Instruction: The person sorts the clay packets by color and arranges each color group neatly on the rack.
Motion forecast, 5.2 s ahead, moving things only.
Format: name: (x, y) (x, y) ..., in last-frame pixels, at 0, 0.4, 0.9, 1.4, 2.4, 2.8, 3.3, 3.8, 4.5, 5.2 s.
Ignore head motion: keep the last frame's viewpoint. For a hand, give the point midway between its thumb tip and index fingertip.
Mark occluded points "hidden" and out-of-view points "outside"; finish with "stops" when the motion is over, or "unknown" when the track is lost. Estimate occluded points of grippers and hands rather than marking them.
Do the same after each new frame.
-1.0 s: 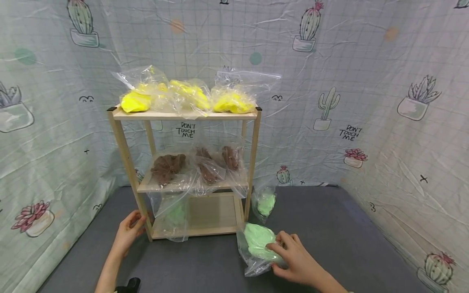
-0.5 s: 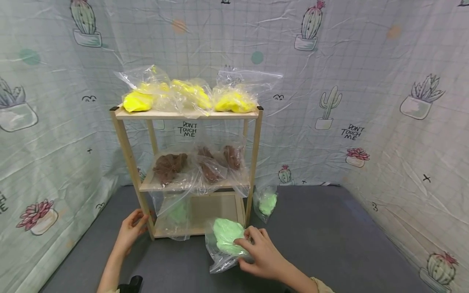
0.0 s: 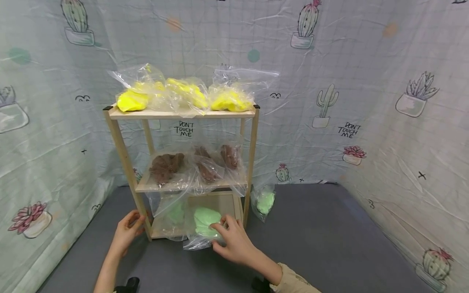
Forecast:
large bag of green clay: (206, 223) (203, 210) stops
right hand: (209, 236) (203, 221) (200, 216) (193, 220) (196, 218) (208, 223) (239, 228) (269, 217) (278, 205) (262, 193)

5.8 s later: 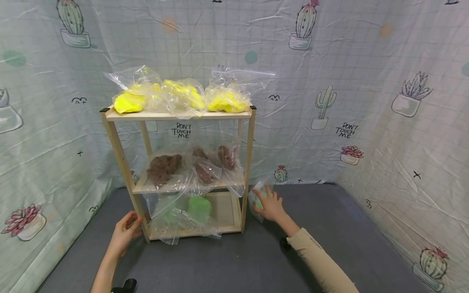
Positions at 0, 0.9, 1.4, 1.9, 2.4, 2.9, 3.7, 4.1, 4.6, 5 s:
small bag of green clay: (261, 202) (262, 201) (262, 200) (264, 201) (265, 203) (268, 210) (267, 215) (267, 218) (270, 220) (274, 223)
right hand: (252, 198) (252, 207) (254, 208) (258, 211) (263, 212) (266, 219) (267, 220) (265, 222) (271, 223) (275, 225)

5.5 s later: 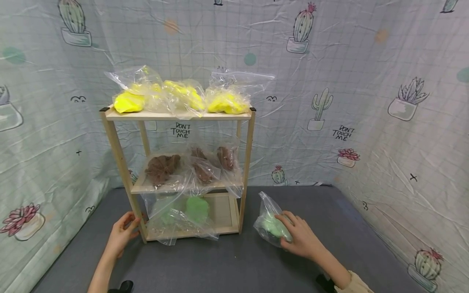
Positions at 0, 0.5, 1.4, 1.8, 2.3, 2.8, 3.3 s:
small bag of green clay: (273, 225) (262, 224) (221, 226) (220, 211) (220, 204) (220, 204) hidden
right hand: (275, 227) (266, 228) (223, 229) (209, 208) (209, 198) (213, 201) unknown

